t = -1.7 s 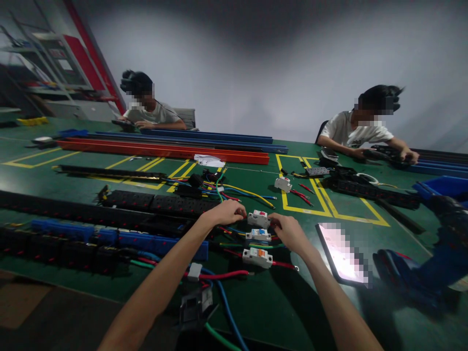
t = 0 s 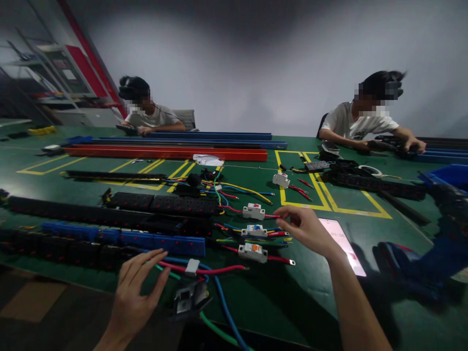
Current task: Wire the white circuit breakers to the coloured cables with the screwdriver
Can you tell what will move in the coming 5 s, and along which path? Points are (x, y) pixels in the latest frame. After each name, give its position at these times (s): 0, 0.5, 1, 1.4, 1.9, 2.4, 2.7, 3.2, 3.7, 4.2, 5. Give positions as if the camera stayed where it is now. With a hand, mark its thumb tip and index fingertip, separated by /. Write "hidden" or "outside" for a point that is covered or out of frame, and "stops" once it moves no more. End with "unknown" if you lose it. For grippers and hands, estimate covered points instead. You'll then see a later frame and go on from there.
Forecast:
black socket strip: (62, 251) (57, 247) (67, 240) stops
black module with red, green and blue cables: (192, 297) (193, 295) (194, 289) (195, 288) (191, 290) stops
left hand: (165, 267)/(165, 255) (105, 243)/(79, 246) (115, 234)/(85, 242) (117, 230)/(87, 240) (123, 225)/(100, 218) (236, 241)/(241, 232) (232, 225)/(238, 218) (235, 224)/(245, 223) (245, 232)/(245, 229) (241, 217)/(244, 213) (247, 255)/(246, 240)
right hand: (278, 219)/(275, 215) (250, 235)/(245, 235) (237, 248)/(232, 249) (271, 214)/(268, 212) (267, 229)/(268, 225) (277, 221)/(277, 222) (285, 211)/(284, 211) (280, 230)/(273, 231) (273, 233)/(269, 232) (278, 237)/(275, 239) (281, 253)/(278, 255)

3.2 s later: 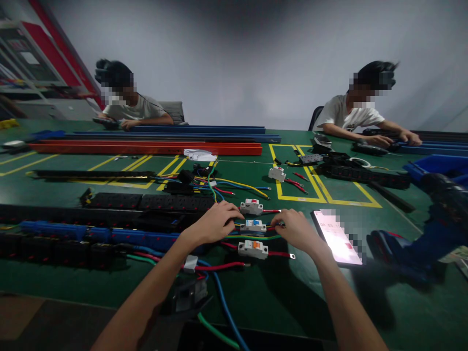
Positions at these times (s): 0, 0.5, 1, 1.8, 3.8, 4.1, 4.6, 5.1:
black module with red, green and blue cables: (190, 294) (190, 294) (190, 294) (190, 294) (182, 304) (190, 294) (191, 293) (198, 285)
left hand: (234, 221)/(244, 220) (244, 229)/(244, 225) (240, 215)/(243, 210) (248, 253)/(246, 238) (174, 327)/(182, 284) (183, 319)/(188, 277) (170, 319)/(191, 276) (184, 260)/(195, 244)
right hand: (279, 225)/(272, 226) (272, 228)/(268, 227) (279, 232)/(275, 234) (282, 248)/(279, 251) (268, 350)/(255, 345) (272, 307)/(264, 303) (270, 290)/(273, 275) (268, 291)/(270, 277)

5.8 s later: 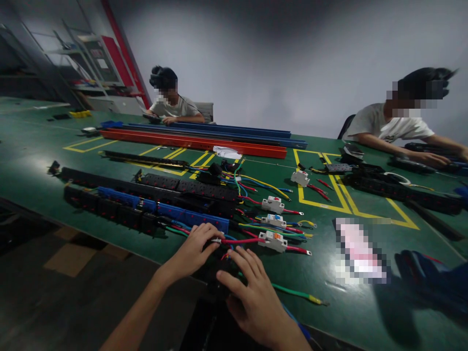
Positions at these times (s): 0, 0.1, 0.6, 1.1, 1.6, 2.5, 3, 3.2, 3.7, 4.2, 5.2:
black module with red, green and blue cables: (225, 273) (226, 276) (240, 278) (263, 273) (256, 261) (253, 260) (243, 252) (235, 244) (224, 222) (232, 228) (245, 262)
left hand: (218, 241)/(224, 238) (217, 241)/(223, 238) (214, 242)/(221, 239) (212, 256)/(215, 252) (221, 271)/(215, 262) (236, 273)/(233, 270) (237, 268)/(237, 266) (236, 264)/(237, 266) (235, 262)/(240, 261) (232, 262)/(238, 258) (234, 262)/(236, 265)
right hand: (236, 292)/(218, 272) (232, 298)/(221, 278) (242, 290)/(237, 273) (262, 277)/(253, 260) (267, 275)/(263, 270) (270, 276)/(262, 272) (254, 256)/(242, 244) (246, 242)/(233, 234) (228, 224)/(221, 208) (234, 238)/(234, 217) (288, 260)/(283, 254)

